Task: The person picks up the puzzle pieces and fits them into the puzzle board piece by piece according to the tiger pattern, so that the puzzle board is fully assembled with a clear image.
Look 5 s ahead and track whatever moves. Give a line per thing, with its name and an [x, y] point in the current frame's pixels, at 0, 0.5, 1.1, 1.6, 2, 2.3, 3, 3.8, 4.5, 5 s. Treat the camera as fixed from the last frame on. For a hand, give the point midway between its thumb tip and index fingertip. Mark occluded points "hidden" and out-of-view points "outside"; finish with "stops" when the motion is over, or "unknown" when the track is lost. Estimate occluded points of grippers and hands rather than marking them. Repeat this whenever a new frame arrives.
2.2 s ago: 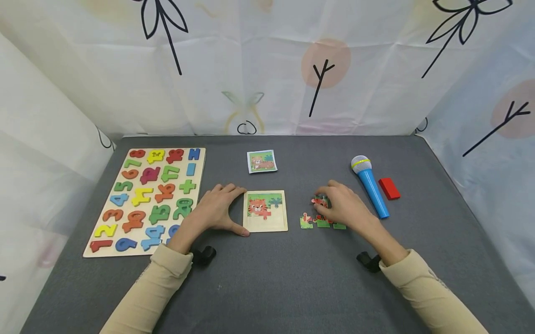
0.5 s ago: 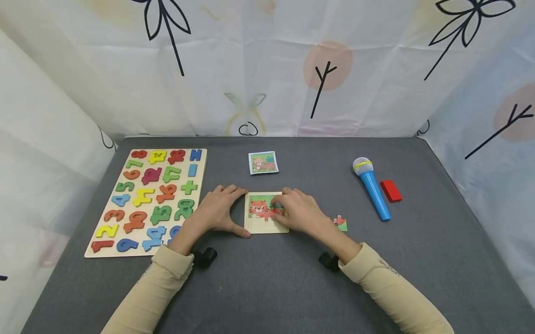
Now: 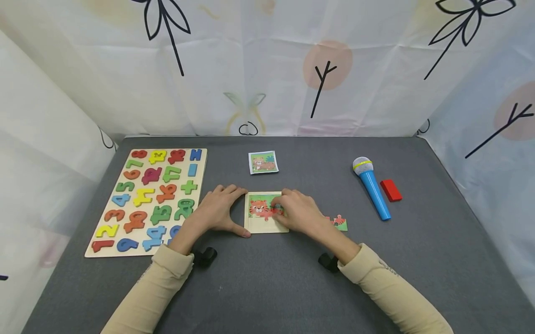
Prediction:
green jigsaw corner piece with tiger paw: hidden hidden hidden [307, 223] [307, 222] [306, 223] [305, 223] [303, 223] [291, 222] [267, 220]
right hand: [271, 214] [273, 213] [290, 217] [302, 227] [302, 228] [300, 227] [300, 226] [298, 228] [285, 225] [262, 223]

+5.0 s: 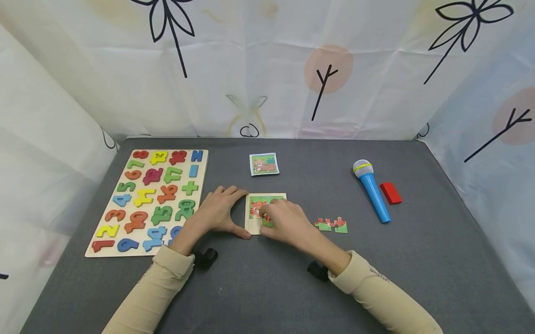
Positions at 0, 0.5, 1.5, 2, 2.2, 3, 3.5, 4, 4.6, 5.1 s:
green jigsaw corner piece with tiger paw: [267, 222] [255, 224] stops
jigsaw edge piece with tiger legs and grass: [324, 225] [324, 225] [324, 225] [324, 225] [324, 225] [324, 225] [325, 226] [324, 224] [323, 224] [305, 223]
right hand: [262, 224] [250, 225] [254, 224] [256, 225] [263, 222] [307, 223] [319, 230] [318, 227] [319, 227] [301, 226]

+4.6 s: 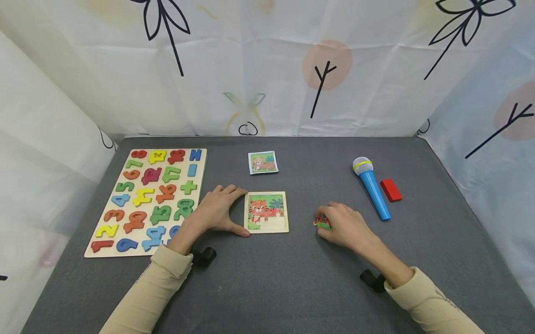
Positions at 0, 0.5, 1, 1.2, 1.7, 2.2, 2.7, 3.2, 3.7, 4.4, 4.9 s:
jigsaw edge piece with tiger legs and grass: [322, 223] [304, 222] [279, 221] [273, 221] [265, 222] stops
right hand: [318, 225] [300, 224] [274, 224] [268, 225] [260, 224] [261, 223] [260, 224] [261, 226] [261, 225] [278, 223] [309, 220]

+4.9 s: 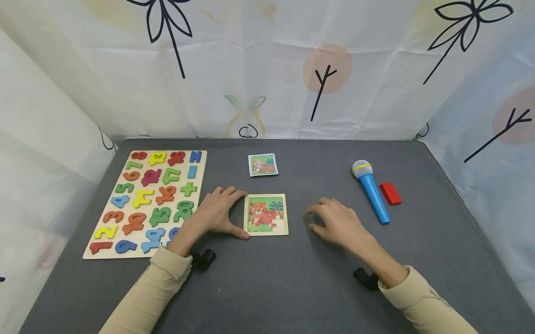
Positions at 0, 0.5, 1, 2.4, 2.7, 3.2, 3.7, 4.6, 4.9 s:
green jigsaw corner piece with red tab: [339, 226] [339, 225] [339, 226] [312, 221] [296, 220] [278, 223] stops
right hand: [309, 222] [330, 225] [333, 230] [307, 223] [290, 222] [272, 225] stops

